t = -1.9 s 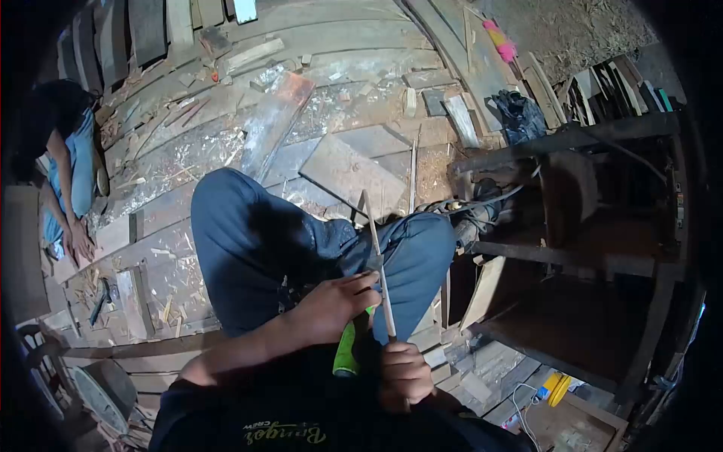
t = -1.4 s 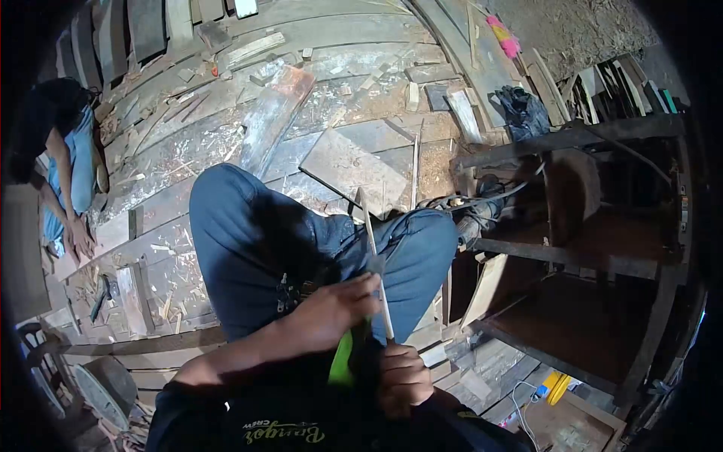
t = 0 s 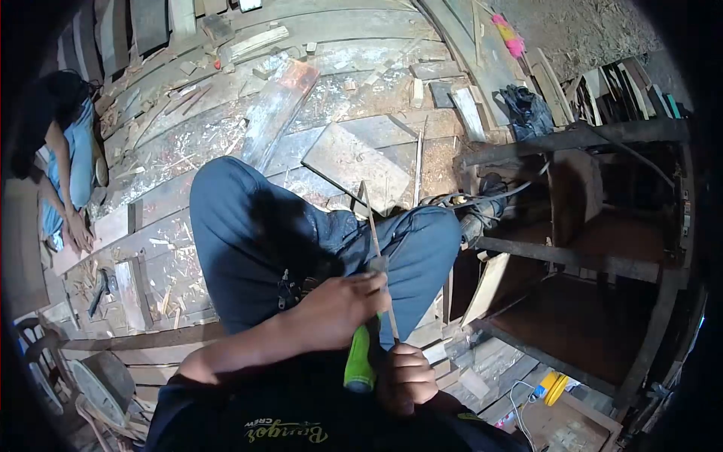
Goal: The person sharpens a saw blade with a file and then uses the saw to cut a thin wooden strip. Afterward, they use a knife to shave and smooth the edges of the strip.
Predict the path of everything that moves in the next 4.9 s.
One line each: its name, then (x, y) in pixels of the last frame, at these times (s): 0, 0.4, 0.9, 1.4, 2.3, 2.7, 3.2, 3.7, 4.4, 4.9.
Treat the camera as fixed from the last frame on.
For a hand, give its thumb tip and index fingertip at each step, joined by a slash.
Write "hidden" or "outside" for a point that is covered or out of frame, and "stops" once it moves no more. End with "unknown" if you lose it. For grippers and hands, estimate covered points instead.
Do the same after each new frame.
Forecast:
green-handled chisel: (368, 323) (368, 340) (372, 351) (376, 353) (377, 330) (373, 319) (376, 336) (373, 329) (367, 327) (370, 333)
left hand: (366, 315)/(380, 303) (366, 333)/(383, 315) (373, 338)/(386, 325) (377, 338)/(389, 324) (379, 321)/(390, 310) (371, 313)/(386, 299) (377, 331)/(389, 316) (373, 317)/(388, 306) (372, 320)/(384, 307) (370, 322)/(381, 314)
right hand: (390, 391)/(396, 389) (393, 393)/(400, 390) (397, 394)/(402, 391) (402, 393)/(404, 389) (400, 389)/(409, 389) (404, 388)/(402, 388) (409, 393)/(407, 389) (411, 394)/(410, 391) (410, 397)/(410, 393) (400, 399)/(405, 391)

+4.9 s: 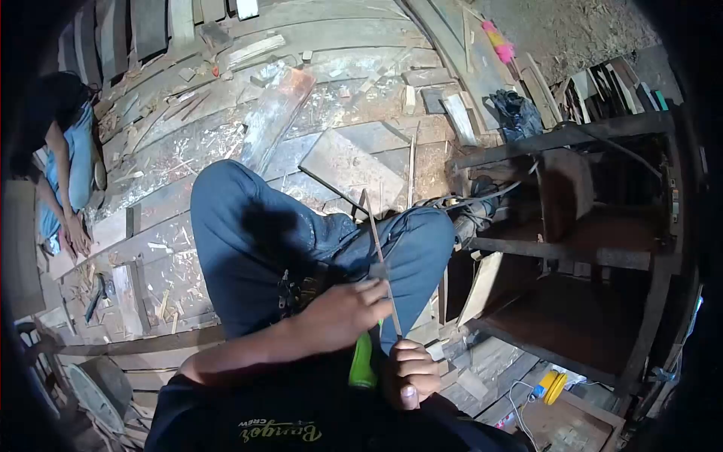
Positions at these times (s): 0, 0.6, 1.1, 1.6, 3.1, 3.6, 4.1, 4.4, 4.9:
green-handled chisel: (369, 327) (366, 315) (256, 225) (290, 228) (278, 231) (288, 232) (248, 211) (259, 218) (245, 221)
thin wooden strip: (385, 279) (387, 281) (416, 190) (331, 209) (274, 179) (285, 134) (265, 185) (280, 194) (301, 210)
left hand: (370, 316)/(380, 307) (368, 313)/(380, 296) (241, 197)/(269, 226) (308, 206)/(327, 190) (297, 216)/(301, 194) (316, 219)/(321, 203) (270, 188)/(280, 188) (298, 202)/(304, 201) (271, 203)/(278, 194)
right hand: (402, 388)/(406, 383) (408, 387)/(410, 383) (584, 278)/(558, 300) (521, 271)/(503, 299) (364, 279)/(372, 261) (365, 267)/(368, 253) (365, 284)/(368, 275) (388, 285)/(393, 280) (390, 279)/(401, 273)

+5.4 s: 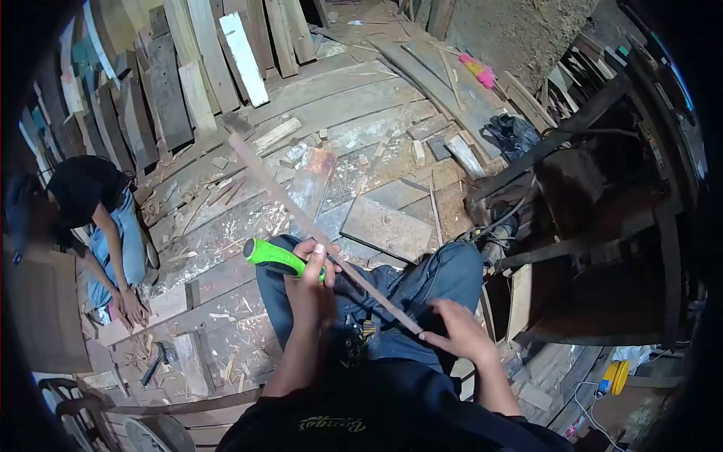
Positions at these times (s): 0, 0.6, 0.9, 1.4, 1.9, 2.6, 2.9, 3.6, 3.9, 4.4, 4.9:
green-handled chisel: (307, 268) (309, 248) (345, 244) (353, 266) (300, 269) (392, 304) (432, 317) (429, 326) (440, 337) (431, 325) (426, 327)
thin wooden strip: (330, 250) (346, 249) (425, 251) (467, 221) (449, 222) (450, 256) (447, 273) (441, 284) (442, 285) (437, 285) (436, 280)
left hand: (318, 247)/(322, 241) (307, 223)/(308, 217) (346, 219)/(354, 214) (337, 239)/(363, 243) (280, 247)/(309, 260) (425, 291)/(412, 300) (460, 310)/(446, 313) (460, 323)/(442, 327) (466, 333)/(452, 336) (457, 320)/(439, 321) (455, 324)/(440, 325)
right hand: (426, 333)/(431, 303) (455, 342)/(449, 318) (571, 334)/(559, 295) (608, 189)/(580, 215) (506, 186)/(491, 216) (508, 263)/(491, 283) (503, 313)/(482, 324) (501, 335)/(479, 342) (501, 336)/(480, 343) (497, 341)/(475, 345) (504, 336)/(481, 344)

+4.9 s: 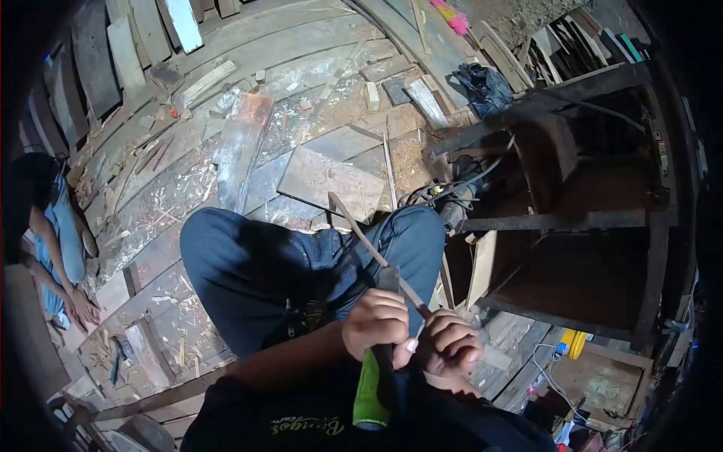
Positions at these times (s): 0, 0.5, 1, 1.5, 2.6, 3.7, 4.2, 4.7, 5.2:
green-handled chisel: (380, 341) (382, 344) (376, 327) (371, 314) (363, 301) (363, 278) stops
thin wooden strip: (392, 273) (384, 278) (383, 272) (381, 266) (379, 262) (379, 261) stops
left hand: (416, 338)/(398, 339) (412, 342)/(391, 342) (405, 322)/(385, 325) (398, 310)/(377, 313) (389, 299)/(364, 296) (387, 284)/(371, 282) (386, 277)/(375, 277) (379, 277)/(364, 269) (377, 278)/(373, 276)
right hand: (478, 355)/(447, 353) (459, 363)/(434, 359) (470, 364)/(441, 358) (477, 358)/(447, 358) (483, 352)/(454, 353) (486, 349)/(458, 352) (490, 344)/(462, 349) (486, 346)/(460, 350) (492, 337)/(467, 346)

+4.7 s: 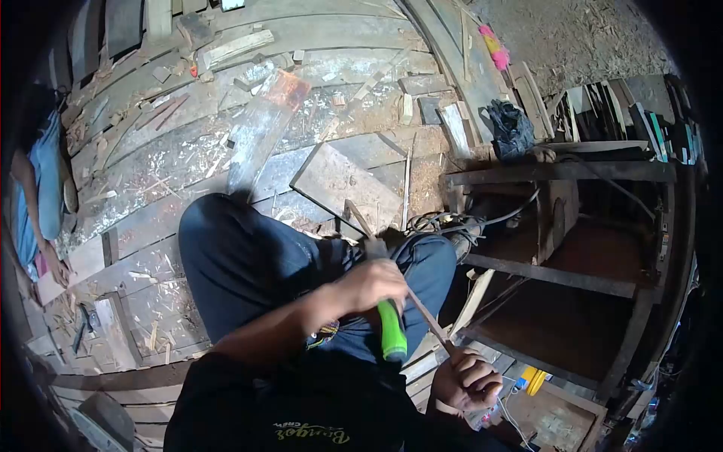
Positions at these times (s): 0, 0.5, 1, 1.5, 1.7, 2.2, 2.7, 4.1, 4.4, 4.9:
green-handled chisel: (385, 299) (387, 303) (388, 296) (382, 286) (381, 276) (371, 257) (368, 258) (362, 245) stops
left hand: (403, 309)/(389, 299) (400, 309)/(395, 306) (401, 303)/(391, 299) (394, 293)/(387, 288) (396, 286)/(387, 278) (387, 266)/(384, 255) (377, 268)/(376, 243) (370, 252)/(368, 240) (372, 258)/(370, 246) (366, 253)/(369, 237)
right hand: (502, 388)/(474, 389) (507, 381)/(479, 385) (505, 380)/(479, 385) (508, 378)/(481, 382) (510, 378)/(483, 383) (507, 378)/(482, 380) (504, 384)/(476, 383) (501, 380)/(478, 382) (505, 377)/(480, 380) (511, 373)/(485, 380)

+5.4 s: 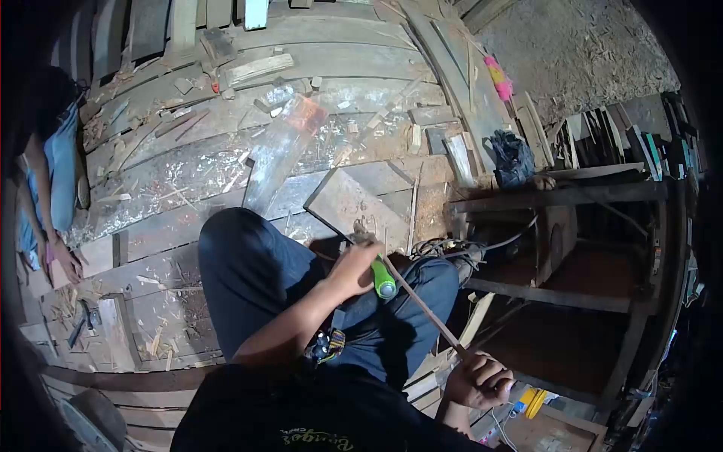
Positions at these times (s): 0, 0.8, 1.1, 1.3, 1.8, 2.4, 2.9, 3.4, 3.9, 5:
green-handled chisel: (375, 262) (372, 261) (375, 264) (375, 265) (372, 259) (364, 249) (378, 283) (386, 308) stops
thin wooden strip: (420, 303) (419, 300) (420, 301) (419, 302) (420, 306) (432, 312) (442, 314) (436, 315) (428, 318) (424, 313)
left hand: (378, 275)/(378, 256) (375, 271)/(378, 248) (379, 272)/(377, 252) (376, 272)/(377, 256) (377, 268)/(377, 249) (371, 263)/(372, 238) (386, 291)/(391, 265) (393, 306)/(399, 281) (391, 311)/(392, 298) (389, 310)/(388, 298)
right hand: (511, 380)/(486, 387) (511, 381)/(489, 385) (511, 379)/(488, 384) (512, 379)/(486, 387) (510, 383)/(485, 387) (505, 386)/(492, 382) (515, 380)/(498, 370) (507, 387)/(489, 377) (496, 395)/(479, 385) (499, 388)/(481, 380)

